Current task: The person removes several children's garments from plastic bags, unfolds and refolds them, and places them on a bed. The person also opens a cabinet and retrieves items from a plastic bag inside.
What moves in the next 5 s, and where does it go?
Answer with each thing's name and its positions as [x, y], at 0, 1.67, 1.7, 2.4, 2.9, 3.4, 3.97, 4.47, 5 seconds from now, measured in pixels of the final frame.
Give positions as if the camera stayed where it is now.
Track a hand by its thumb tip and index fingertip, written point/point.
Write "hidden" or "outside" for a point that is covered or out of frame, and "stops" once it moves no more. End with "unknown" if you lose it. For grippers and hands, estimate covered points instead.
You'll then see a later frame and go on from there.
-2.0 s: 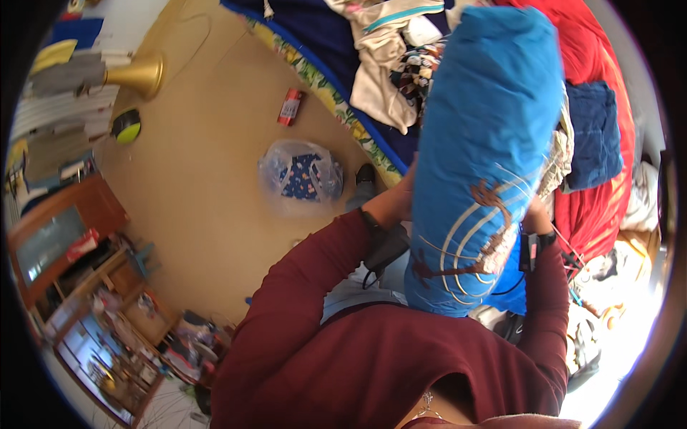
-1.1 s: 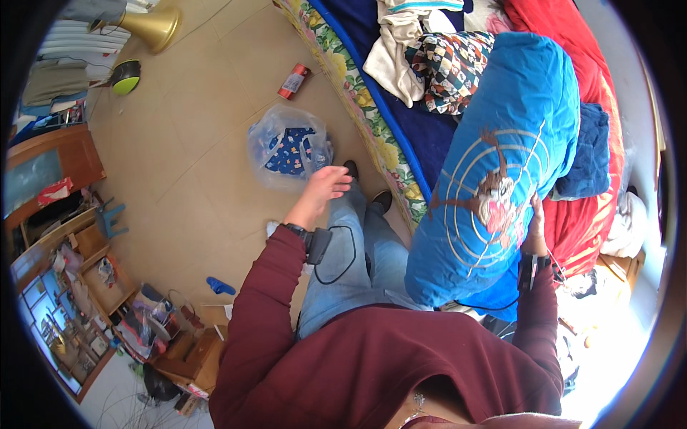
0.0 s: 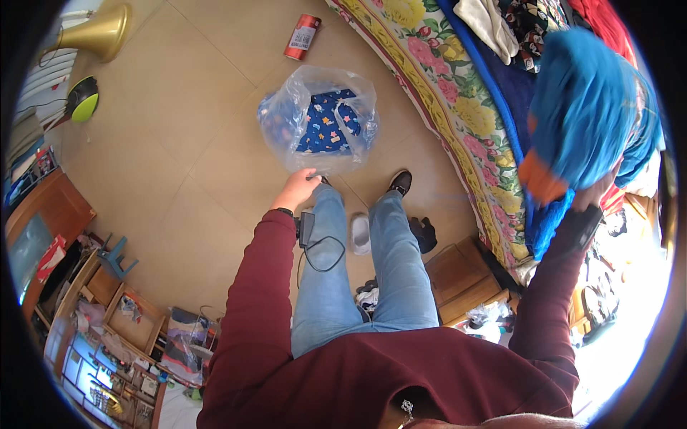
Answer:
blue star-patterned jacket: [325, 121] [327, 133] [327, 131] [366, 175] [513, 216] hidden [580, 102] [601, 106] [599, 96]
clear plastic bag: [318, 120] [315, 135] [316, 134] [267, 117] [273, 126] [347, 130] stops
left hand: [319, 177]/[313, 170] [328, 180]/[323, 169] [328, 181]/[323, 170] [260, 177]/[283, 158] [322, 172]/[343, 147] unknown
right hand: [611, 154]/[597, 138] [356, 148]/[362, 153] [356, 147]/[361, 153] [448, 247]/[422, 196] [585, 297]/[586, 267] unknown

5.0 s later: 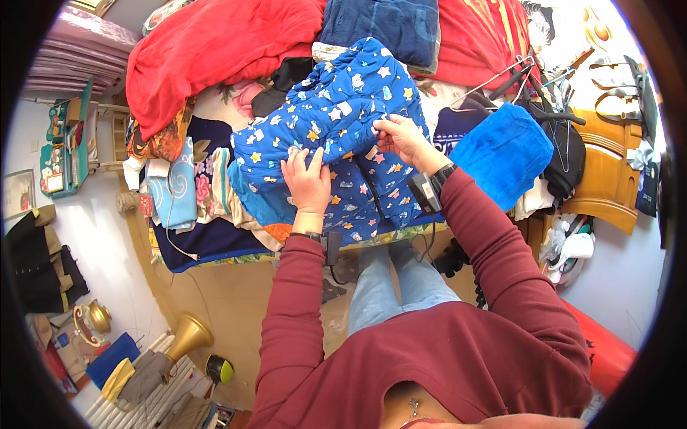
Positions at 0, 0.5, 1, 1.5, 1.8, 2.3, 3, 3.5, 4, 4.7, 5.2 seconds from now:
blue star-patterned jacket: [338, 139] [330, 158] [340, 161] [355, 155] [352, 154] [355, 155] [363, 150] [342, 150] [344, 148] [472, 212] [514, 143]
left hand: [328, 165]/[320, 147] [177, 188]/[187, 164] [156, 255]/[155, 227] [147, 258]/[145, 226] [146, 266]/[143, 230] [143, 265]/[140, 223] [270, 159]/[250, 152] [247, 169]/[252, 166] [266, 175]/[257, 165] [348, 219]/[349, 165] [429, 147]/[426, 146]
right hand: [376, 123]/[375, 125] [343, 147]/[326, 125] [454, 56]/[433, 48] [508, 66]/[494, 57] [504, 69]/[497, 60] [512, 70]/[504, 64] [478, 66]/[472, 57] [394, 96]/[407, 70] [412, 94]/[410, 87] [569, 219]/[561, 179] [546, 189]/[552, 182]

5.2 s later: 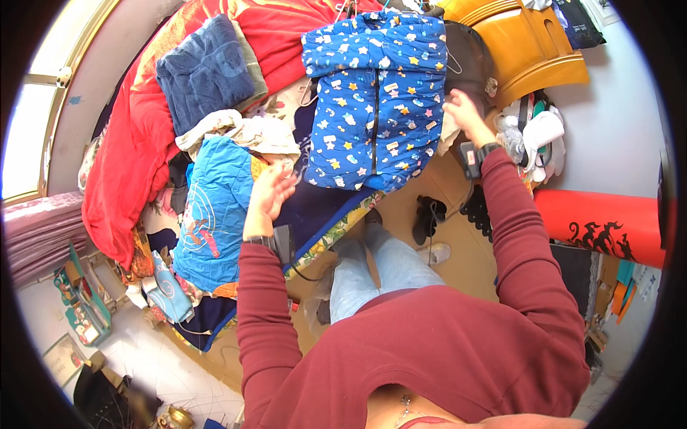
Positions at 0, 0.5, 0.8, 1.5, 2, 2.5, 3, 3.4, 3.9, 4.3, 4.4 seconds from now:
blue and orange cartoon jacket: [218, 212] [218, 212] [218, 212] [187, 243] [189, 244] [198, 245] [245, 242] [270, 228] [292, 209] [249, 178] [252, 181]
left hand: [276, 167]/[282, 164] [247, 244]/[254, 244] [238, 264]/[247, 264] [213, 278]/[210, 273] [218, 275]/[221, 266] [206, 273]/[221, 263] [276, 295]/[262, 292] [330, 322]/[306, 321] [345, 346]/[333, 352] [355, 339]/[343, 353] [350, 339]/[342, 350]
right hand: [443, 106]/[451, 92] [405, 141]/[404, 140] [361, 152]/[360, 152] [249, 163]/[259, 135] [257, 174]/[269, 164] [260, 184]/[252, 196] [285, 149]/[268, 164] [300, 172]/[298, 179] [294, 228]/[290, 218] [281, 229]/[272, 213] [290, 246]/[289, 240]

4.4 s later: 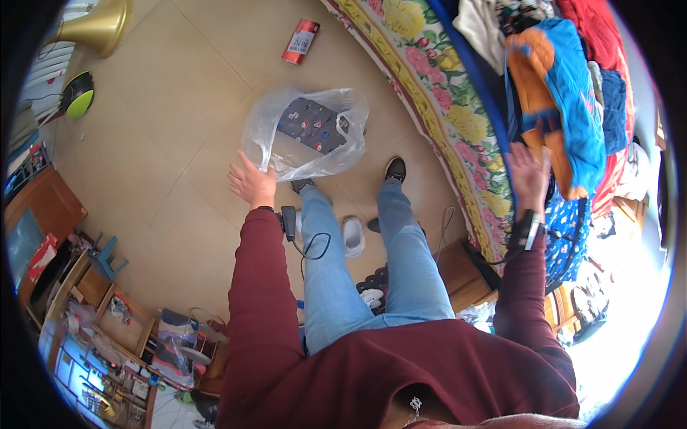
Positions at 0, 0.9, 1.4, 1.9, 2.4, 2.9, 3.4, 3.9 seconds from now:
gray patterned pants: [313, 124] [294, 130] [377, 166] [569, 60] hidden hidden [621, 288] [595, 310]
clear plastic bag: [305, 134] [270, 138] [290, 128] [331, 137] stops
left hand: [268, 166]/[240, 153] [234, 135]/[237, 116] [239, 130]/[238, 119] [334, 139]/[315, 69] [649, 234]/[658, 201] unknown
right hand: [537, 153]/[526, 142] [302, 122]/[304, 110] [404, 176]/[390, 149] [631, 158]/[613, 107] unknown

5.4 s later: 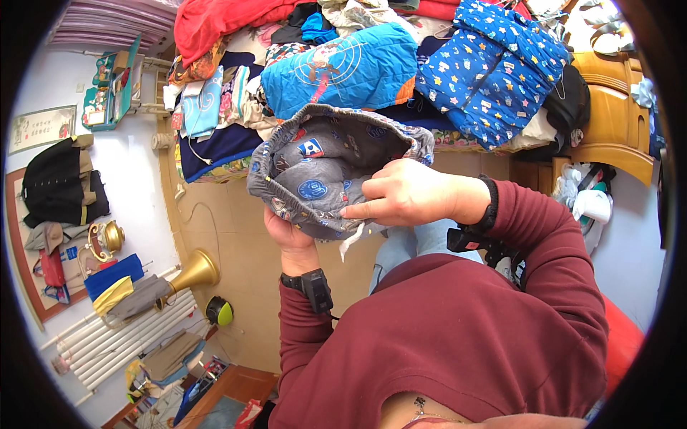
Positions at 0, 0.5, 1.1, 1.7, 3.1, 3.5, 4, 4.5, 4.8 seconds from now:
gray patterned pants: [335, 169] [342, 166] [375, 157] [503, 59] [485, 61] stops
left hand: [265, 189]/[283, 164] [265, 187]/[284, 161] [314, 164]/[327, 146] [358, 41]/[366, 38] [282, 109]/[284, 116] [286, 107]/[289, 113] [289, 106]/[296, 111] [294, 100]/[309, 106] [322, 106]/[331, 101]
right hand: [380, 214]/[352, 213] [388, 221]/[354, 217] [430, 178]/[413, 164] [558, 23]/[558, 12] [409, 96]/[416, 107] [408, 75]/[430, 62] [405, 59]/[423, 63] [409, 92]/[404, 114] [390, 84]/[369, 100]

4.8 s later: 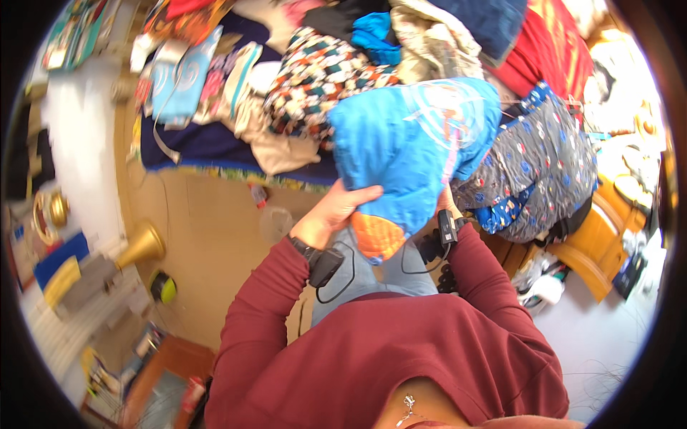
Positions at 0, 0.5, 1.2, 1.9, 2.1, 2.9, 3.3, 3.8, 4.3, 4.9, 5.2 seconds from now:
blue and orange cartoon jacket: [410, 156] [427, 204] [422, 215] [470, 152] [451, 143] [323, 200] [315, 251] [310, 243] [295, 252] [274, 271] [298, 267]
clear plastic bag: [277, 223] [277, 223] [277, 223] [277, 223] [277, 223] [289, 244] [265, 267] [256, 245] [257, 254] [250, 251] [260, 268]
left hand: [380, 191]/[384, 174] [402, 280]/[403, 248] [310, 253]/[308, 249] [301, 228]/[277, 228] [300, 219]/[276, 217] [256, 265]/[256, 255] [237, 304]/[232, 293] [245, 292]/[243, 285] [249, 303]/[250, 293] [258, 307]/[258, 298] [280, 295]/[273, 285]
right hand: [446, 162]/[409, 162] [476, 206]/[450, 197] [441, 243]/[439, 225] [502, 173]/[490, 164] [490, 176]/[470, 168] [356, 234]/[349, 215] [330, 266]/[321, 241] [320, 260]/[312, 237] [305, 269]/[296, 248] [287, 273]/[274, 262] [304, 271]/[295, 262]

